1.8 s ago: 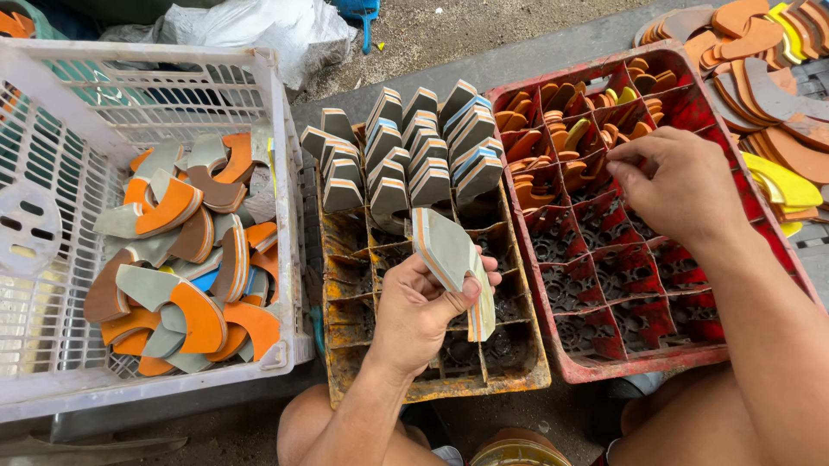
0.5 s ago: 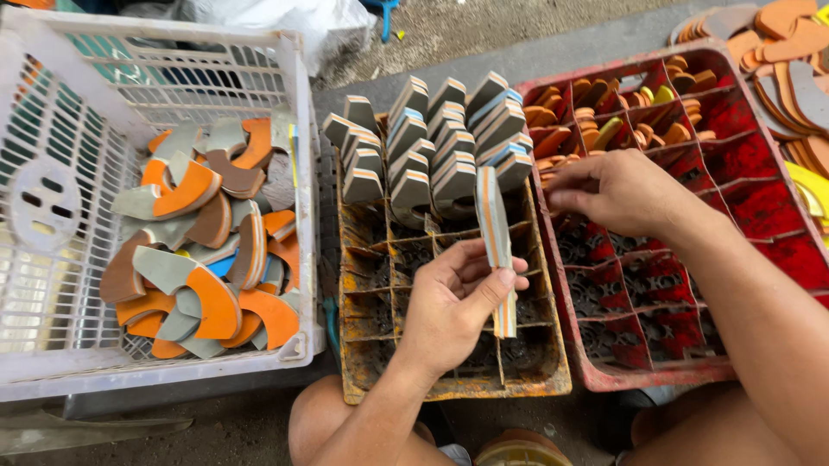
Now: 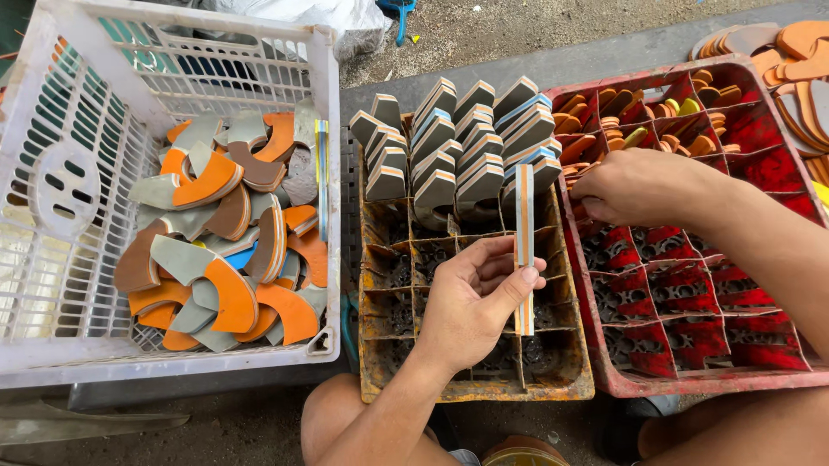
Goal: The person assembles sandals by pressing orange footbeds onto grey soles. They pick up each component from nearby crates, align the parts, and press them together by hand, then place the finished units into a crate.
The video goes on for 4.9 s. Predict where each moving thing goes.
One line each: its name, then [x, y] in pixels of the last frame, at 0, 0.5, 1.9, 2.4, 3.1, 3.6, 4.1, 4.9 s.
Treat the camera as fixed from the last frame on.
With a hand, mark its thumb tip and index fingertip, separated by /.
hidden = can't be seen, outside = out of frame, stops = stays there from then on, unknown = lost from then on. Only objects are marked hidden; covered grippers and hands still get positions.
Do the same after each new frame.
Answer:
grey layered foam sole: [523, 246] [527, 260] [547, 267] [549, 267] [549, 268] [553, 269] [560, 286] [582, 259]
curved orange foam footbed: hidden [580, 260] [569, 308] [569, 309] [567, 310] [570, 310] [578, 329] [592, 323]
left hand: [531, 273]/[530, 245] [541, 278]/[551, 262] [552, 298]/[553, 267] [555, 298]/[552, 266] [558, 300]/[552, 266] [560, 301]/[557, 266] [571, 323]/[574, 274] [576, 342]/[589, 310]
right hand: [592, 207]/[584, 203] [628, 231]/[621, 211] [571, 297]/[570, 257] [570, 295]/[568, 258] [570, 292]/[568, 259] [573, 293]/[569, 259] [576, 310]/[569, 263] [624, 287]/[579, 252]

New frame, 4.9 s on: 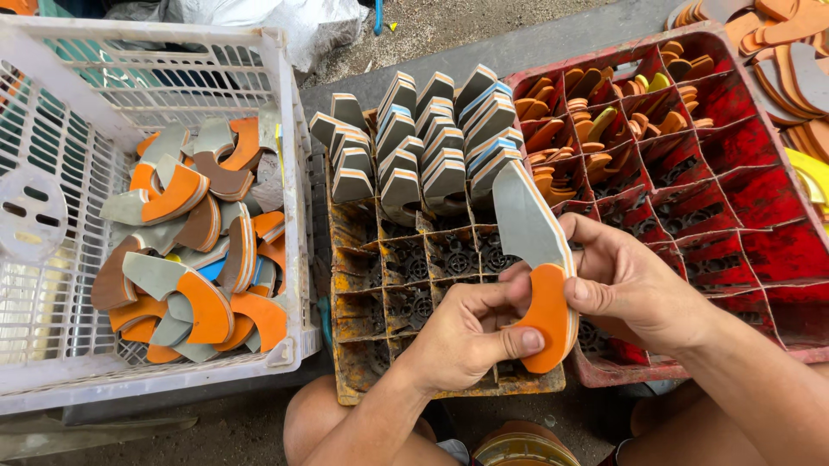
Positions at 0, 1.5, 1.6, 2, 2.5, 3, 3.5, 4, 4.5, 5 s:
grey layered foam sole: [538, 252] [559, 230] [562, 231] [562, 237] [580, 262] [547, 262] [548, 253] [592, 241] [596, 255] [550, 278]
curved orange foam footbed: [549, 317] [538, 288] [539, 288] [541, 294] [541, 314] [541, 304] [541, 294] [540, 285] [543, 301] [529, 335]
left hand: [535, 337]/[551, 302] [537, 316]/[514, 310] [534, 317]/[514, 316] [537, 322]/[512, 330] [543, 335]/[497, 339] [535, 311]/[503, 321] [534, 303]/[497, 317] [535, 304]/[543, 277] [546, 320]/[529, 291] [515, 289]/[531, 354]
right hand: [572, 282]/[535, 245] [559, 270]/[539, 234] [556, 268]/[539, 236] [550, 269]/[538, 243] [574, 280]/[548, 260] [548, 278]/[528, 247] [532, 269]/[521, 240] [559, 288]/[523, 236] [562, 295]/[542, 269] [553, 296]/[530, 261]

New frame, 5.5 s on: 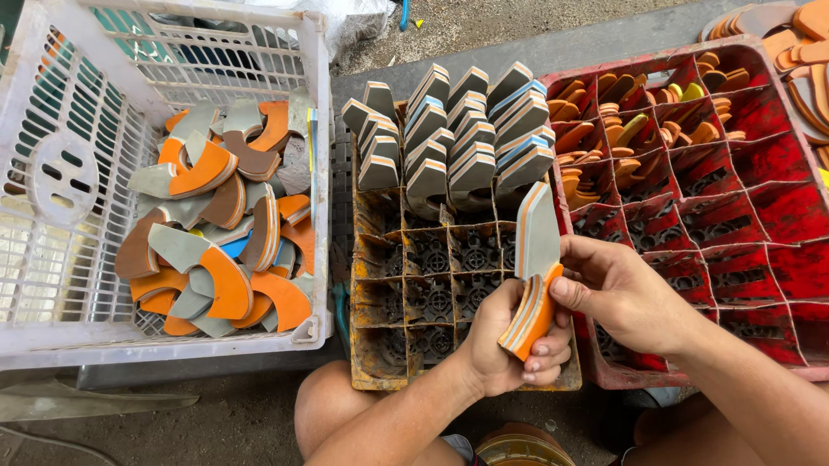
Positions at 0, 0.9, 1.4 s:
grey layered foam sole: [535, 263] [206, 127] [225, 127]
curved orange foam footbed: [538, 317] [250, 172] [256, 113]
left hand: [530, 282]/[555, 325] [273, 235]/[355, 179] [520, 279]/[501, 278]
right hand: [551, 285]/[532, 268] [617, 228]/[619, 202] [661, 176]/[667, 162]

